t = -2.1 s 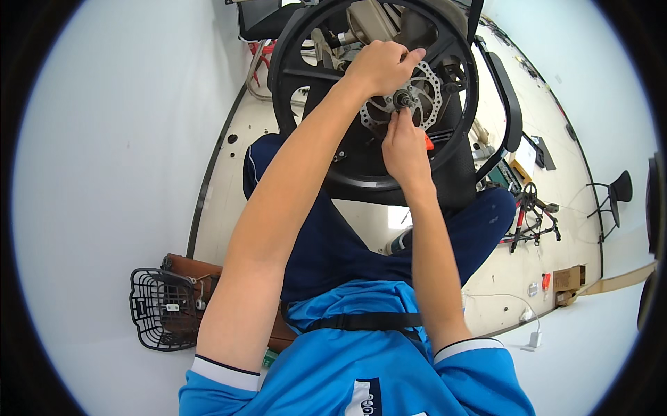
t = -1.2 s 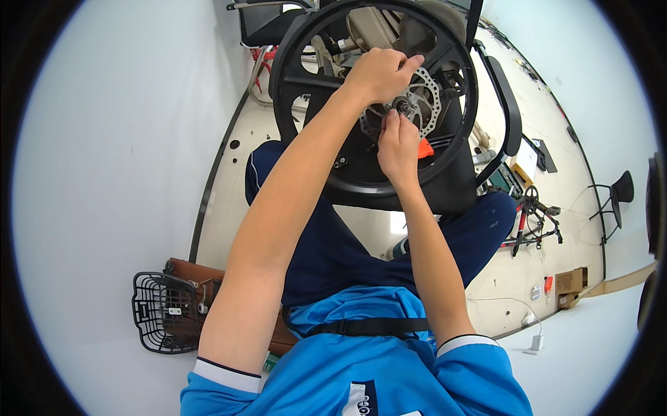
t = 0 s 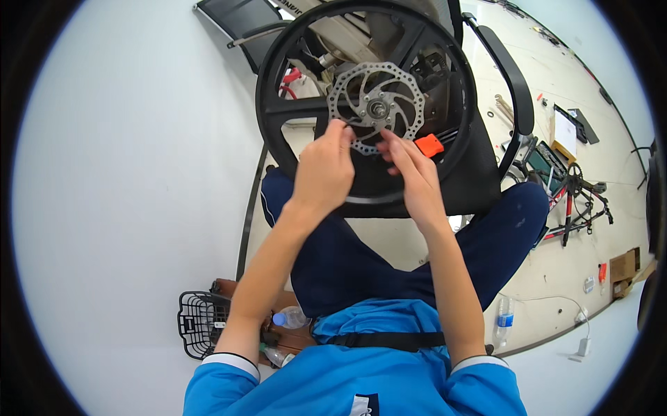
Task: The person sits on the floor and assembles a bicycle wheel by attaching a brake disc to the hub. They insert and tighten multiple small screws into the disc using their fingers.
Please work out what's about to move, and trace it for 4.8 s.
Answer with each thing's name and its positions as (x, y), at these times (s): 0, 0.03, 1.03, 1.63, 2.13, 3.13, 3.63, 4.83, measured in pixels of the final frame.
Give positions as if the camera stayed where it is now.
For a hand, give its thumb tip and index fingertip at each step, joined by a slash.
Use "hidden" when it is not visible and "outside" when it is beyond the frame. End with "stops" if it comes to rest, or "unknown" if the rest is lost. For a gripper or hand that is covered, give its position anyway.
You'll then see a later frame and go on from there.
black L-shaped hex key: (348, 125) (346, 119) (351, 112) (356, 120) (356, 123) (416, 123) (410, 122) (414, 133)
left hand: (347, 130)/(349, 132) (344, 129)/(343, 132) (337, 124)/(337, 122) (357, 127)/(351, 134) (363, 132)/(373, 149) (386, 143)/(381, 127) (392, 130)/(390, 116) (395, 129)/(397, 116)
right hand: (393, 142)/(379, 141) (404, 149)/(388, 145) (447, 208)/(434, 206) (446, 216)/(433, 217) (435, 211)/(423, 212) (420, 123)/(425, 120) (415, 126)/(422, 121) (399, 133)/(406, 124)

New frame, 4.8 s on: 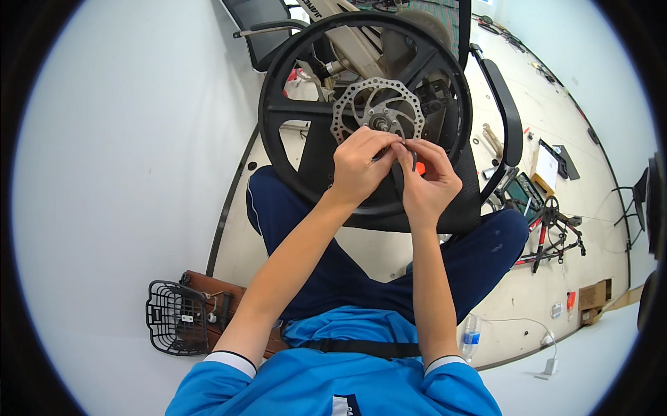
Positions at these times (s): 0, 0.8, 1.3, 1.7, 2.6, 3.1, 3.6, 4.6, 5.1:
black L-shaped hex key: (411, 152) (411, 148) (405, 140) (404, 142) (405, 148) (411, 151) (424, 147) (450, 199) (422, 153)
left hand: (393, 145)/(398, 134) (392, 142)/(398, 130) (392, 144)/(395, 136) (398, 146)/(396, 136) (394, 149)/(398, 134) (394, 148)/(396, 136) (392, 144)/(391, 135) (369, 187)/(371, 174) (368, 155)/(367, 141)
right hand: (397, 149)/(405, 142) (398, 146)/(408, 140) (399, 147)/(407, 138) (401, 147)/(408, 138) (399, 154)/(405, 142) (399, 151)/(402, 135) (404, 146)/(406, 136) (433, 196)/(433, 190) (400, 149)/(401, 141)

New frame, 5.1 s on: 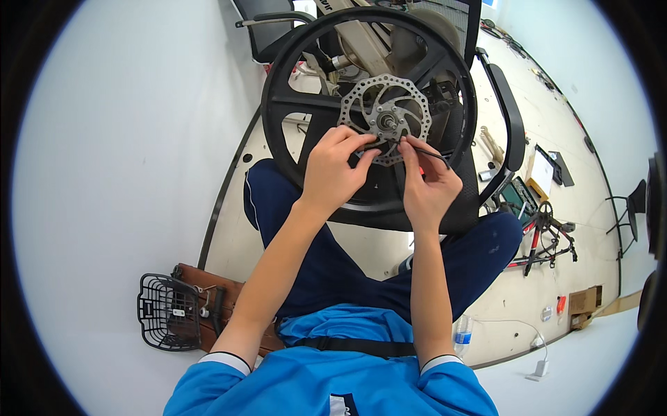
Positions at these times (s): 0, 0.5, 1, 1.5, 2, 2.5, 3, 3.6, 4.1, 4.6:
black L-shaped hex key: (428, 153) (413, 148) (399, 139) (400, 153) (405, 136) (400, 144) (410, 142) (410, 140) (445, 153) (476, 186)
left hand: (373, 151)/(373, 138) (378, 140)/(380, 128) (383, 141)/(382, 133) (386, 145)/(392, 132) (387, 141)/(391, 132) (388, 143)/(390, 134) (389, 144)/(390, 131) (391, 143)/(391, 129) (358, 173)/(357, 166) (355, 234)/(352, 232)
right hand: (407, 147)/(408, 139) (395, 143)/(396, 133) (389, 142)/(395, 126) (390, 146)/(396, 134) (394, 142)/(400, 136) (390, 145)/(395, 131) (394, 141)/(401, 133) (397, 140)/(404, 137) (429, 153)/(430, 151) (461, 190)/(461, 187)

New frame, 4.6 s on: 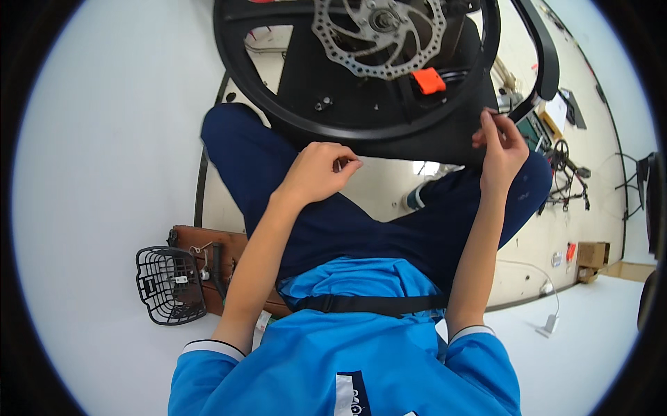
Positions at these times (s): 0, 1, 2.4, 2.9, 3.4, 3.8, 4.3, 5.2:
black L-shaped hex key: (501, 114) (496, 243) hidden hidden (430, 54) (418, 44) (405, 26) (411, 32)
small dark rotor screw: hidden hidden (364, 105) (361, 86) hidden hidden hidden hidden
left hand: (356, 167)/(353, 165) (344, 199)/(340, 196) (392, 202)/(389, 195) (403, 188)/(403, 183) (365, 52)/(361, 35) (373, 39)/(379, 22) (371, 31)/(374, 17) (379, 38)/(384, 23)
right hand: (484, 116)/(483, 113) (490, 243)/(487, 240) (367, 110)/(373, 103) (439, 134)/(422, 136) (429, 51)/(419, 43) (393, 38)/(391, 29) (379, 32)/(387, 22) (392, 39)/(397, 17)

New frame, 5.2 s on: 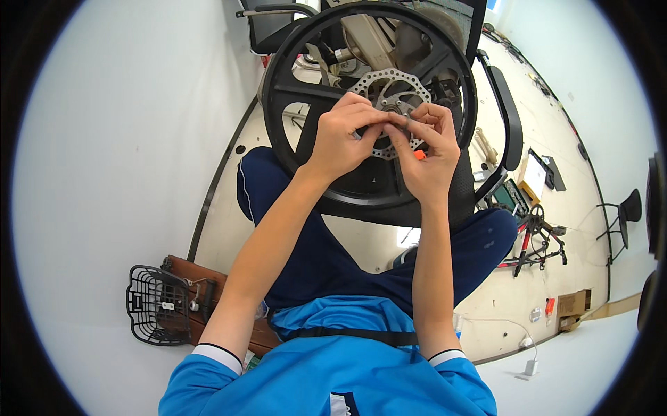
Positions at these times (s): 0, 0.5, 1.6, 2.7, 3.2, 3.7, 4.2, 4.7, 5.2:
black L-shaped hex key: (404, 125) (401, 123) (482, 178) (438, 144) (435, 144) (422, 134) (433, 124) (429, 128) (435, 126)
left hand: (381, 127)/(386, 116) (383, 125)/(393, 110) (378, 159)/(379, 152) (391, 135)/(396, 124) (402, 124)/(405, 116) (409, 129)/(419, 121) (410, 123)/(415, 113) (411, 125)/(416, 114) (408, 124)/(410, 113)
right hand: (390, 129)/(396, 114) (389, 126)/(394, 112) (465, 162)/(465, 159) (425, 129)/(427, 125) (423, 131)/(424, 126) (416, 131)/(420, 124) (417, 127)/(418, 115) (419, 125)/(422, 118) (418, 125)/(423, 121)

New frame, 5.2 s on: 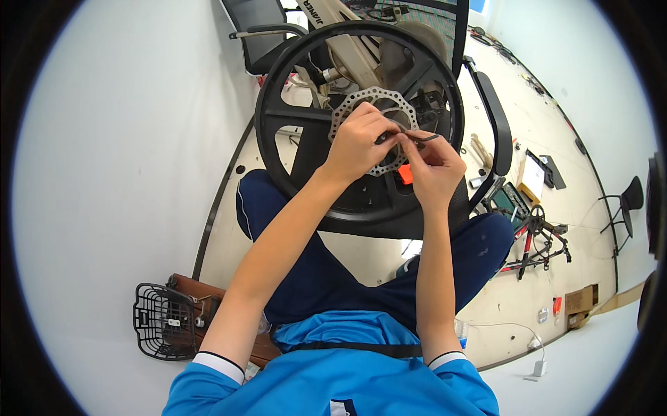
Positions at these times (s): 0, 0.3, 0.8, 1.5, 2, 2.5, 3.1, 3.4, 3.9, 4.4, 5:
black L-shaped hex key: (421, 137) (413, 142) (425, 139) (458, 161) (448, 164) (444, 166) (442, 175) (441, 175) (418, 122) (417, 117) (411, 132)
left hand: (395, 138)/(396, 127) (389, 140)/(392, 127) (392, 141)/(390, 133) (394, 138)/(392, 131) (396, 131)/(388, 123) (395, 135)/(390, 130) (402, 146)/(401, 143) (357, 194)/(353, 193) (360, 195)/(356, 192) (381, 111)/(379, 101) (405, 132)/(412, 123)
right hand: (405, 139)/(409, 134) (406, 140)/(406, 130) (409, 131)/(411, 121) (441, 149)/(440, 139) (433, 153)/(429, 146) (428, 156)/(424, 149) (429, 163)/(426, 156) (432, 165)/(432, 152) (407, 117)/(403, 113) (405, 114)/(402, 109) (393, 129)/(392, 117)

